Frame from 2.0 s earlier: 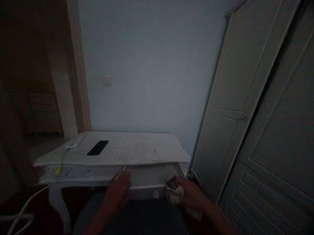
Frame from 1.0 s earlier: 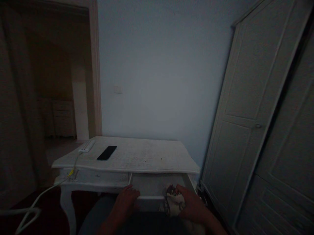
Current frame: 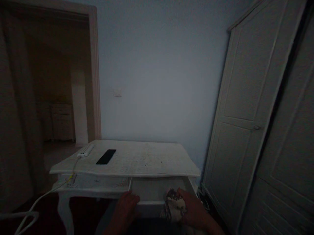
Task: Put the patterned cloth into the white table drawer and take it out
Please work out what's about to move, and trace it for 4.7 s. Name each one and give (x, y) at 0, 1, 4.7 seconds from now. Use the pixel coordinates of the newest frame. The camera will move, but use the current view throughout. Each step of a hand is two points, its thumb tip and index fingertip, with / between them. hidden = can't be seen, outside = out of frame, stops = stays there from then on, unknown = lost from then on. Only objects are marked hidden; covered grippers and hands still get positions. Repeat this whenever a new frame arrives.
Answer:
patterned cloth: (175, 206) hidden (131, 216)
left hand: (132, 212)/(139, 202) (127, 210)/(135, 194) (128, 207)/(135, 197)

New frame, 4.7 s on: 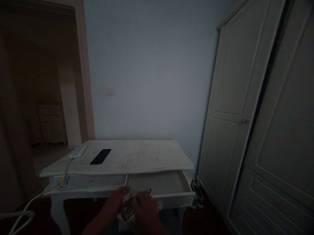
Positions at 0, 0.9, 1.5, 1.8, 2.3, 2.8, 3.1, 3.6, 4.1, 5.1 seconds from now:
patterned cloth: (128, 212) (121, 221) (122, 215) (144, 210) (177, 194) (183, 197) (171, 208) (182, 207) (189, 198) (168, 193)
left hand: (125, 204)/(132, 194) (126, 190)/(131, 190) (125, 190)/(131, 189) (128, 195)/(131, 196) (140, 207)/(142, 198) (140, 207)/(141, 200) (141, 206)/(141, 200) (140, 206)/(141, 199) (140, 207)/(141, 199) (121, 206)/(123, 196)
right hand: (130, 222)/(131, 204) (122, 228)/(124, 213) (121, 224)/(124, 208) (146, 219)/(148, 205) (174, 198)/(179, 191) (186, 207)/(185, 193) (178, 218)/(175, 207) (188, 219)/(185, 206) (189, 205)/(189, 192) (167, 203)/(168, 188)

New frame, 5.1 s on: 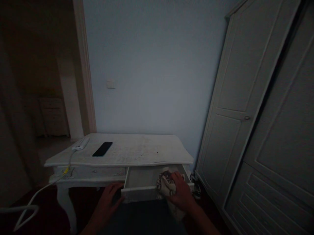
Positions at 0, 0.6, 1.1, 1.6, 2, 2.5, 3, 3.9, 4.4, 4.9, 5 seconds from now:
patterned cloth: (167, 185) (132, 204) (131, 209) (125, 209) (131, 201) (134, 193) (159, 189) (175, 192) (169, 197) (166, 205) (165, 204)
left hand: (122, 195)/(124, 187) (121, 197)/(121, 189) (124, 197)/(122, 198) (122, 198)/(122, 191) (122, 197)/(122, 190) (121, 196)/(122, 189) (124, 195)/(125, 188) (147, 192)/(143, 190) stops
right hand: (166, 194)/(167, 181) (133, 211)/(133, 200) (135, 215)/(134, 204) (129, 216)/(128, 203) (134, 213)/(134, 197) (137, 211)/(136, 190) (156, 201)/(157, 186) (179, 205)/(175, 194) (174, 206)/(172, 199) (173, 214)/(169, 202) (172, 211)/(169, 201)

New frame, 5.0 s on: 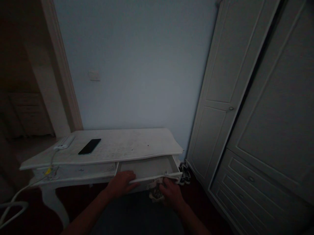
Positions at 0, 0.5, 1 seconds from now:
patterned cloth: (156, 191) (163, 191) (171, 189)
right hand: (163, 197)/(160, 189) (168, 199)/(165, 189) (176, 194)/(173, 186)

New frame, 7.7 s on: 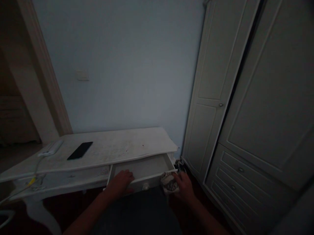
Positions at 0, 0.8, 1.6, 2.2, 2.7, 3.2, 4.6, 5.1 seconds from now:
patterned cloth: (169, 183) (174, 180) (160, 185) (149, 189) (168, 177) hidden (120, 196) (124, 194)
left hand: (131, 189)/(133, 184) (130, 189)/(133, 182) (131, 189)/(133, 183) (131, 188)/(133, 183) (131, 189)/(134, 182) (131, 189)/(134, 182) (115, 177)/(120, 178) (115, 178)/(119, 181)
right hand: (172, 186)/(171, 174) (179, 185)/(174, 170) unknown

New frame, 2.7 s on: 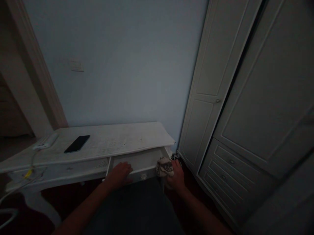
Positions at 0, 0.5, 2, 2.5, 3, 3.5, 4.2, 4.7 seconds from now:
patterned cloth: (165, 169) hidden (118, 186) (123, 184) (161, 169) (168, 174) (147, 177) (160, 164)
left hand: (129, 180)/(132, 174) (129, 180)/(132, 173) (114, 169)/(118, 170) (113, 170)/(118, 173) (113, 173)/(117, 174) (117, 182)/(117, 177) (135, 176)/(135, 172) (137, 182)/(135, 179)

